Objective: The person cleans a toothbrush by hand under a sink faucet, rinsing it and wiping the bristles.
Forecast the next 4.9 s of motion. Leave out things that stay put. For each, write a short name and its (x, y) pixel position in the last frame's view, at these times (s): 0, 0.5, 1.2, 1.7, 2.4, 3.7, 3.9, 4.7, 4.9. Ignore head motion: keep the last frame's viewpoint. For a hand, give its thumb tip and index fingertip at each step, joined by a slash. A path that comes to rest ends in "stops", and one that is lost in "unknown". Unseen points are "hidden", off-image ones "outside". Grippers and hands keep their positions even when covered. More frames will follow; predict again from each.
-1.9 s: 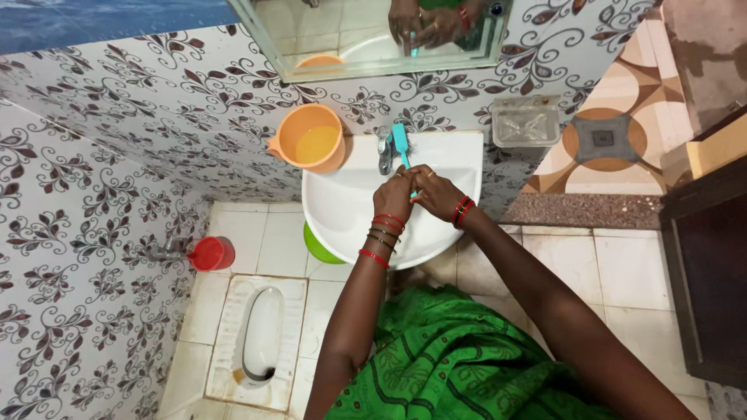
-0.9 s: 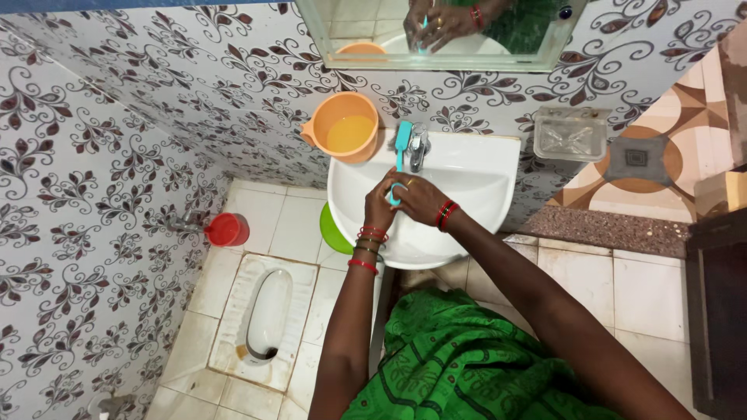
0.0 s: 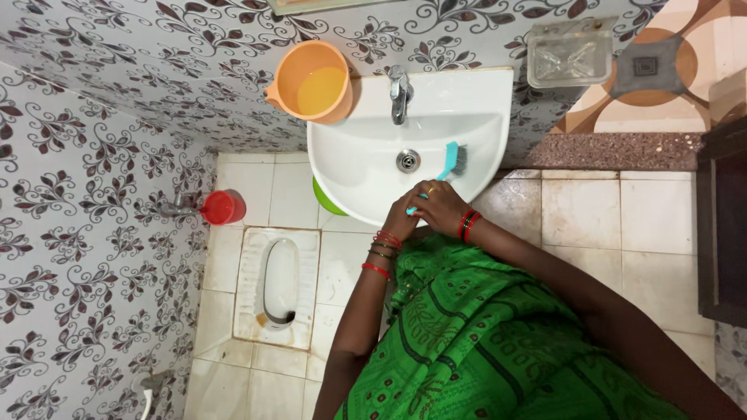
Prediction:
turquoise scrub brush: (442, 176) (440, 180) (386, 200) (392, 197) (428, 188) (419, 187) (399, 185) (412, 195) (401, 197)
left hand: (420, 211)/(421, 186) (426, 214)/(424, 196) (411, 227)/(403, 205) (409, 222)/(402, 208) (422, 218)/(421, 205) (418, 213)/(420, 203) (418, 211)/(417, 196) (418, 223)/(418, 209) (420, 223)/(417, 208)
right hand: (414, 216)/(412, 207) (417, 220)/(419, 206) (413, 232)/(414, 221) (415, 231)/(415, 220) (417, 222)/(418, 210) (421, 224)/(418, 212) (423, 220)/(417, 208) (416, 230)/(414, 218) (417, 228)/(414, 218)

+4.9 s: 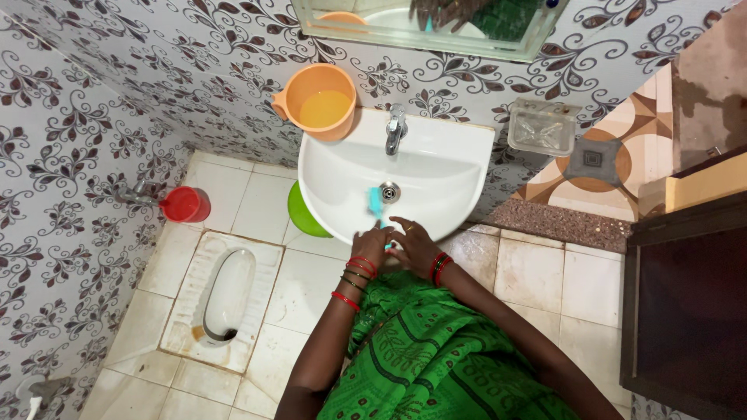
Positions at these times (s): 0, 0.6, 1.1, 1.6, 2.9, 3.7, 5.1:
turquoise scrub brush: (379, 219) (414, 223) (418, 217) (407, 213) (370, 218) (420, 216) (381, 217)
left hand: (392, 248)/(392, 233) (399, 247)/(398, 238) (397, 242)/(403, 227) (397, 241)/(399, 228) (387, 245)/(387, 229) (399, 246)/(401, 232) (386, 228)/(386, 223)
right hand: (390, 251)/(390, 240) (394, 249)/(391, 240) (389, 248)/(388, 235) (390, 250)/(391, 230) (390, 253)/(385, 238) (394, 249)/(392, 239) (391, 233)/(394, 226)

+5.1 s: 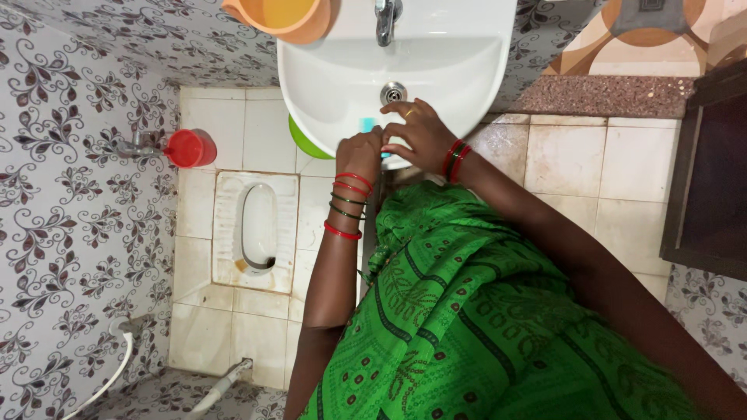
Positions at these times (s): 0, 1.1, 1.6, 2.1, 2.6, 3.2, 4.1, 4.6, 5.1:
turquoise scrub brush: (372, 133) (423, 127) (422, 119) (418, 121) (390, 131) (424, 120) (413, 58) (431, 55) (446, 39)
left hand: (382, 144)/(381, 138) (401, 158)/(402, 139) (399, 157)/(405, 131) (401, 163)/(404, 144) (393, 153)/(391, 141) (404, 163)/(405, 147) (407, 107)/(415, 78) (420, 103)/(430, 65) (432, 92)/(444, 55)
right hand: (385, 151)/(388, 142) (389, 174)/(387, 154) (393, 168)/(391, 150) (393, 169)/(389, 150) (381, 155)/(382, 144) (396, 164)/(396, 149) (411, 105)/(422, 87) (424, 100)/(430, 79) (436, 91)/(441, 70)

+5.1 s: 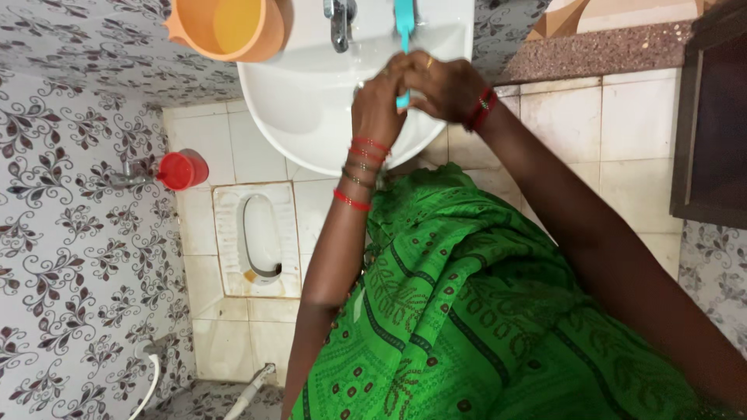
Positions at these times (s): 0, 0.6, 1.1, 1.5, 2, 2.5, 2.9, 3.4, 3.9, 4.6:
turquoise scrub brush: (405, 47) (421, 24) (434, 23) (444, 34) (447, 28) (389, 148) (410, 156) (379, 143) (359, 132) (392, 128)
left hand: (401, 100)/(406, 63) (421, 75)/(421, 45) (430, 79)/(431, 55) (441, 90)/(443, 53) (440, 96)/(443, 55) (410, 173)/(410, 147) (415, 188)/(410, 164) (405, 174)/(398, 154) (374, 164)/(372, 142) (383, 158)/(381, 146)
right hand: (403, 101)/(403, 79) (415, 89)/(421, 67) (422, 88)/(433, 66) (428, 100)/(440, 79) (433, 106)/(439, 87) (415, 174)/(409, 160) (417, 186)/(399, 176) (399, 172)/(386, 158) (372, 165)/(367, 150) (372, 162)/(371, 150)

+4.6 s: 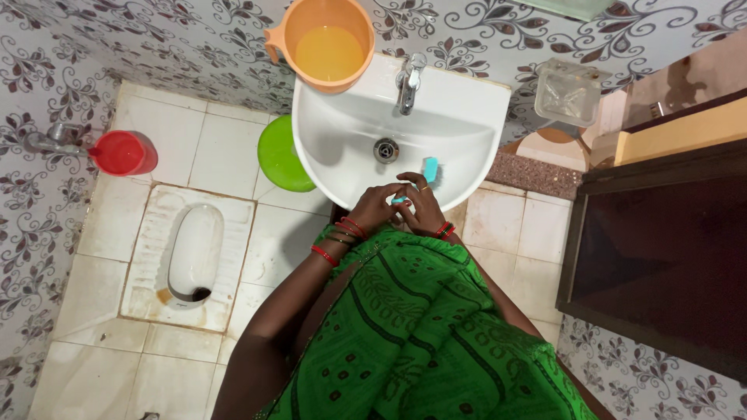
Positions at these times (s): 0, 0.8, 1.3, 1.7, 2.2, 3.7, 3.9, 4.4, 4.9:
turquoise scrub brush: (423, 183) (388, 177) (392, 169) (418, 178) (410, 187) (427, 193) (399, 187) stops
left hand: (406, 205)/(406, 195) (398, 204)/(395, 191) (401, 204)/(405, 191) (405, 219)/(418, 190) (393, 229)/(400, 204) (406, 224)/(413, 205) (394, 217)/(403, 201) (387, 219)/(395, 194) (389, 214)/(397, 196)
right hand: (396, 206)/(398, 196) (396, 207)/(399, 198) (403, 210)/(409, 200) (407, 223)/(412, 211) (402, 232)/(409, 220) (409, 230)/(416, 212) (400, 227)/(402, 211) (399, 223)/(401, 208) (400, 220)/(401, 204)

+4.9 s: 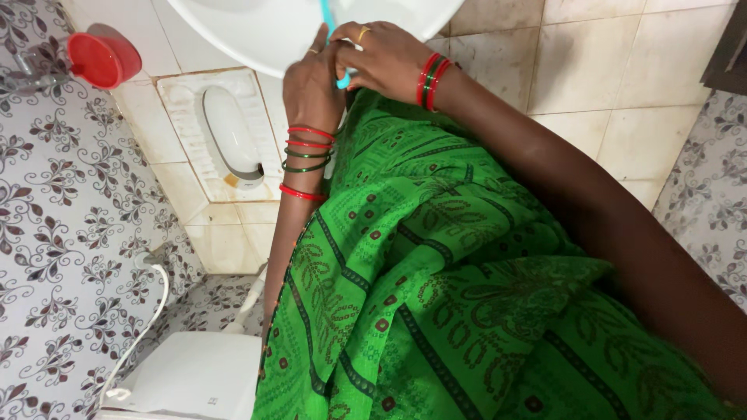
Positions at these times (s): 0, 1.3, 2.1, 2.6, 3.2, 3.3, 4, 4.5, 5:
turquoise scrub brush: (329, 21) (336, 15) outside outside outside outside outside outside outside
left hand: (342, 76)/(338, 45) (343, 76)/(341, 42) (344, 14)/outside outside outside (356, 2)/outside outside outside outside
right hand: (351, 87)/(341, 63) (347, 85)/(344, 65) (344, 42)/(344, 6) (352, 26)/outside (347, 29)/(345, 0) (362, 35)/(361, 3) (344, 5)/outside outside outside

